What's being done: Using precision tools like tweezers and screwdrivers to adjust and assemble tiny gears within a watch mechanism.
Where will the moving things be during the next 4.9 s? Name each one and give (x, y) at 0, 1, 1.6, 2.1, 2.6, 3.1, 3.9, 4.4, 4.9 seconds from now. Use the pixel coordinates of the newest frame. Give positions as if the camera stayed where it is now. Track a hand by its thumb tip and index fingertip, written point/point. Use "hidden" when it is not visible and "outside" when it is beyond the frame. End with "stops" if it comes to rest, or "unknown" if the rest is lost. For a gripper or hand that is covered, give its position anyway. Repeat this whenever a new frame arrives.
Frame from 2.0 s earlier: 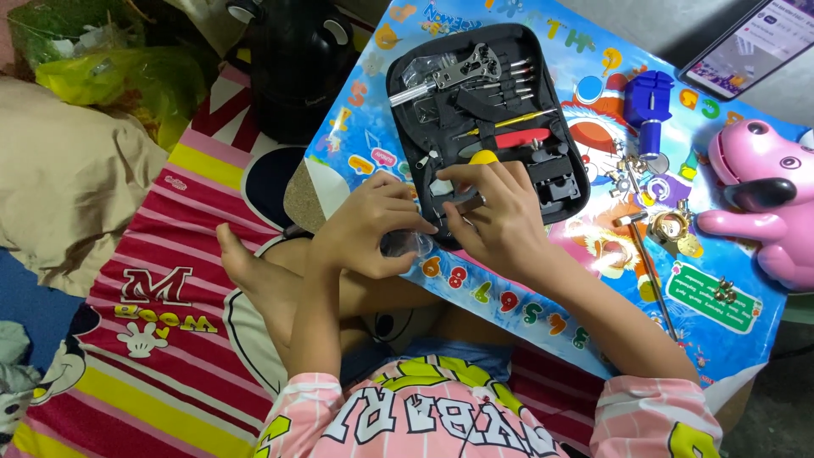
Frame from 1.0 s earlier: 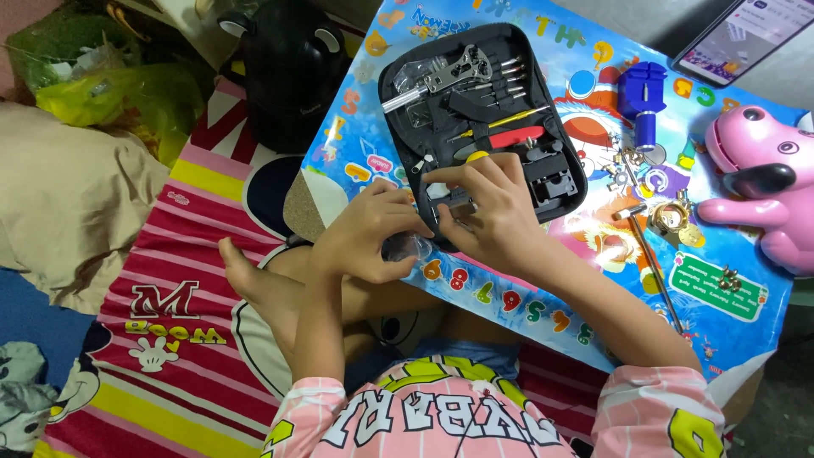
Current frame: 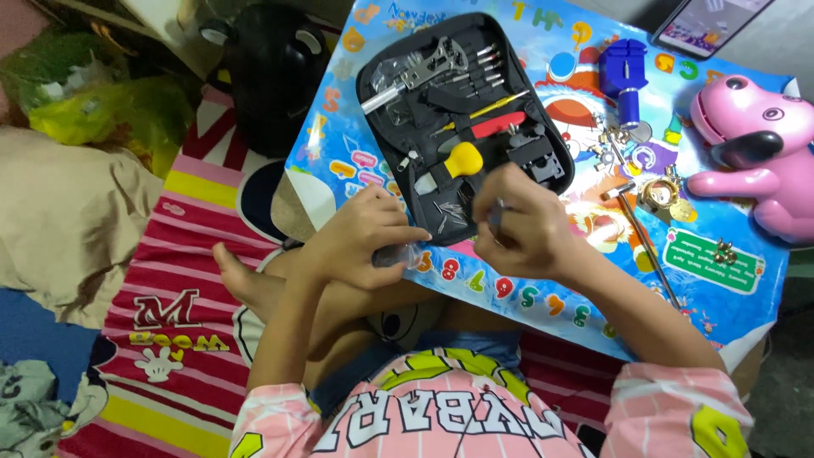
small clear plastic container: (397, 256) (414, 256) (415, 253) (416, 257) (417, 255) (443, 262) hidden hidden hidden
dark metal tweezers: (495, 219) hidden hidden (491, 241) hidden hidden hidden hidden hidden
left hand: (420, 264)/(417, 240) (422, 259)/(444, 239) (423, 256)/(442, 241) (425, 260)/(441, 242) (425, 259)/(446, 238) (445, 266)/(483, 230) (488, 258)/(490, 240) (479, 253)/(490, 240) (485, 257)/(490, 246)
right hand: (479, 213)/(509, 244) (507, 256)/(481, 241) (514, 249)/(497, 244) (501, 238)/(495, 225) (504, 236)/(506, 245) (507, 251)/(511, 254) (524, 245)/(515, 243) (517, 245)/(518, 242) (513, 243)/(517, 244)

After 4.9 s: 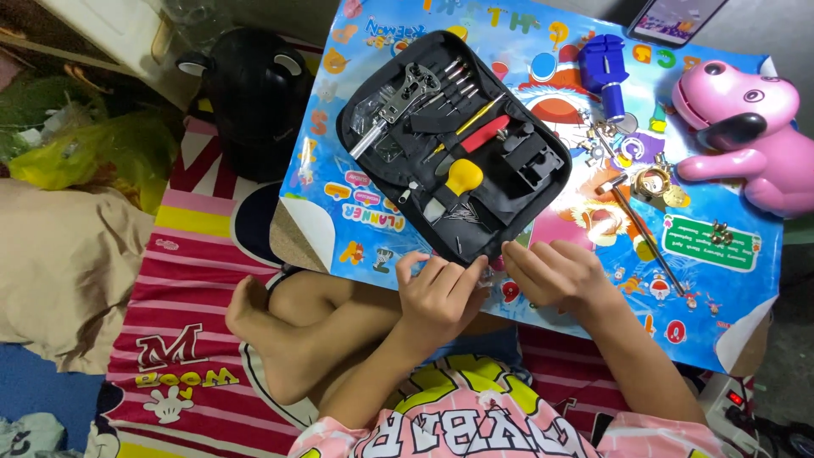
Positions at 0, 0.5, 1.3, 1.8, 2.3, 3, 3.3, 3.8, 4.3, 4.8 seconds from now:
small clear plastic container: hidden (436, 284) (412, 198) (411, 201) (416, 207) (431, 227) (440, 229) stops
dark metal tweezers: hidden hidden (485, 205) (481, 195) (496, 191) (499, 212) (499, 200) (498, 204) (522, 172) (531, 168)
open black watch tool case: (454, 148) (467, 136) stops
left hand: (485, 269)/(488, 258) (451, 283)/(450, 257) (430, 202)/(421, 185) (432, 209)/(426, 193) (435, 210)/(432, 198) (440, 240)/(441, 192) (452, 243)/(444, 197) stops
right hand: (509, 250)/(513, 250) (506, 280)/(518, 221) (476, 220)/(463, 207) (469, 207)/(461, 202) (478, 199)/(476, 195) (473, 223)/(477, 212) (472, 218)/(479, 209) (473, 222)/(479, 215) (487, 198)/(484, 199) (496, 189)/(496, 192)

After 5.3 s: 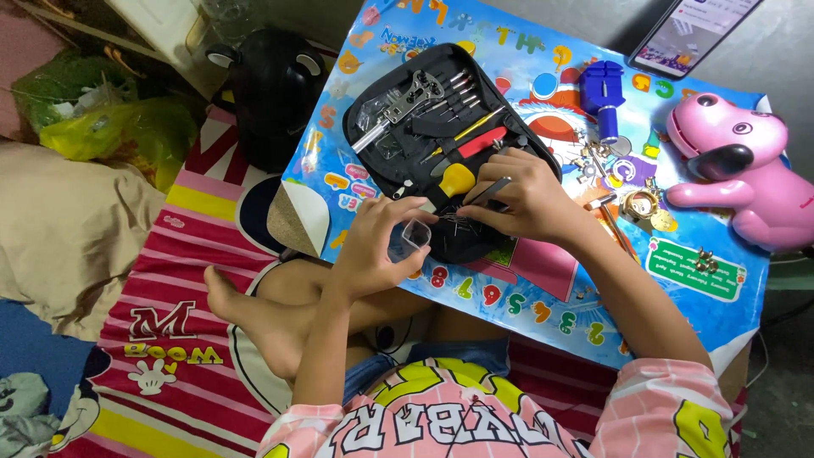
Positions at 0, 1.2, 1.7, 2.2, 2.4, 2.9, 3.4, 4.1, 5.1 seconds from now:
small clear plastic container: (415, 234) (418, 237) (420, 232) (417, 229) (411, 224) (400, 223) (400, 228) (404, 229) (413, 241)
dark metal tweezers: (483, 195) (494, 211) (457, 225) (442, 216) (449, 233) (470, 224) (470, 230) (465, 233) (475, 226)
left hand: (429, 249)/(429, 200) (433, 250)/(426, 204) (445, 244)/(438, 202) (434, 239)/(435, 202) (434, 242)/(431, 202) (431, 225)/(418, 193) (431, 233)/(414, 195) (433, 232)/(418, 192) (434, 247)/(431, 212)
right hand: (460, 203)/(473, 201) (459, 227)/(464, 224) (432, 246)/(443, 243) (427, 239)/(435, 237) (423, 249)/(440, 241) (452, 248)/(477, 246) (457, 247)/(472, 247) (447, 254)/(467, 250) (439, 245)/(449, 243)

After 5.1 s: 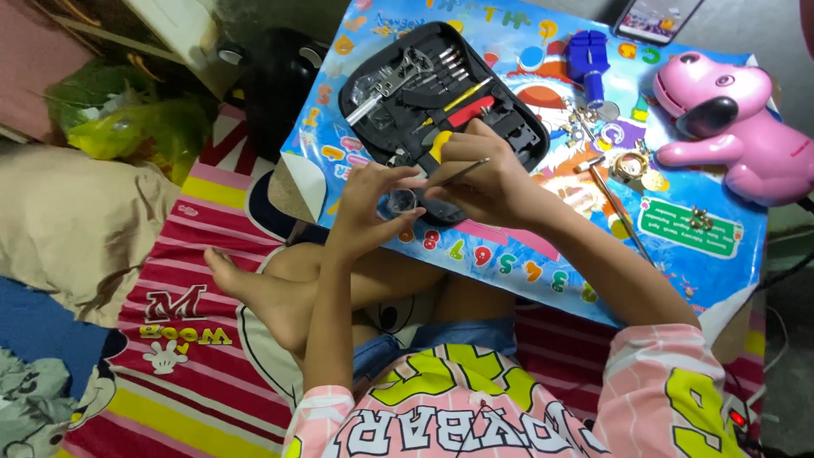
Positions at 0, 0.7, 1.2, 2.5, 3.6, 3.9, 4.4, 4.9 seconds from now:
small clear plastic container: (402, 201) (400, 205) hidden (409, 212) (409, 217) (409, 213) stops
dark metal tweezers: (454, 176) (444, 190) (428, 210) (486, 162) (466, 164) (458, 163) (480, 158) (491, 162)
left hand: (423, 209)/(417, 171) (423, 215)/(419, 178) (427, 214)/(425, 177) (421, 214)/(428, 192) (420, 220)/(426, 202) (422, 219)/(429, 199) (417, 214)/(425, 181) (426, 228)/(424, 180)
right hand: (420, 193)/(431, 194) (415, 200)/(423, 193) (402, 214)/(405, 201) (464, 167)/(463, 184) (439, 178)/(452, 193) (442, 174)/(458, 199) (471, 154)/(475, 179) (470, 162)/(468, 178)

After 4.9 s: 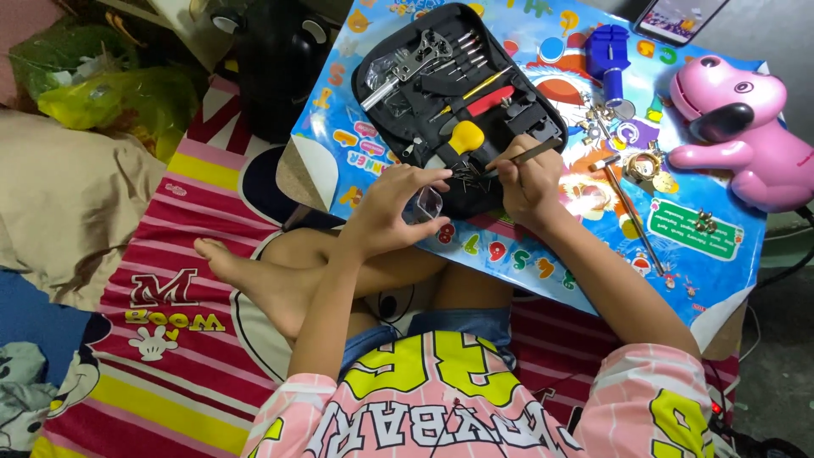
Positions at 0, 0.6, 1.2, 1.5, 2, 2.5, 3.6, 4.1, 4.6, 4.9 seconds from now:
small clear plastic container: (426, 202) (429, 208) (428, 207) (428, 207) (427, 208) (430, 211) (439, 212) (442, 213) (422, 183) (414, 168)
dark metal tweezers: (521, 156) (517, 151) (493, 157) (498, 156) (510, 138) (490, 176) (519, 166) (533, 150) (544, 143) (539, 140)
left hand: (446, 221)/(450, 172) (448, 223)/(452, 174) (446, 222)/(452, 174) (447, 220)/(452, 176) (446, 220)/(452, 173) (450, 224)/(450, 164) (450, 228)/(450, 175) (452, 227)/(448, 198) (436, 188)/(420, 176) (430, 175)/(409, 163)
right hand: (502, 156)/(493, 172) (498, 151)/(492, 165) (468, 157)/(487, 167) (471, 155)/(488, 168) (487, 139)/(493, 159) (453, 186)/(461, 200) (499, 166)/(482, 172) (512, 145)/(503, 154) (527, 140)/(514, 167) (509, 141)/(511, 154)

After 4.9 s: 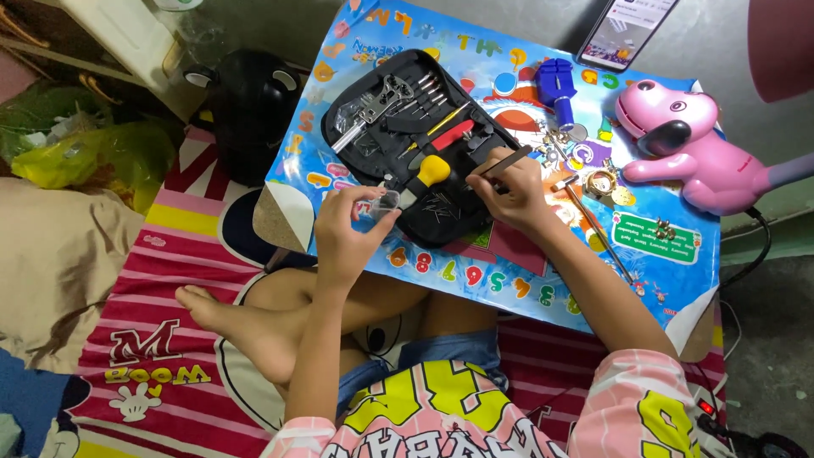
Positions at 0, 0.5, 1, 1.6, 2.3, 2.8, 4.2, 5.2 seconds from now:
small clear plastic container: (383, 201) (386, 205) (385, 205) (393, 219) (393, 259) hidden (389, 263) hidden
dark metal tweezers: (497, 168) (485, 180) (479, 209) (483, 195) (472, 223) (461, 232) hidden hidden
left hand: (399, 206)/(377, 197) (404, 210)/(380, 195) (402, 211)/(381, 197) (407, 223)/(394, 205) (412, 257)/(415, 236) (406, 241)/(409, 252) (415, 266)/(403, 270) (403, 244)/(389, 264)
right hand: (469, 170)/(473, 182) (460, 179)/(469, 187) (460, 204)/(479, 212) (461, 194)/(479, 208) (450, 206)/(467, 209) (442, 213)/(450, 213) (440, 255)/(445, 252) (443, 243)/(469, 253)

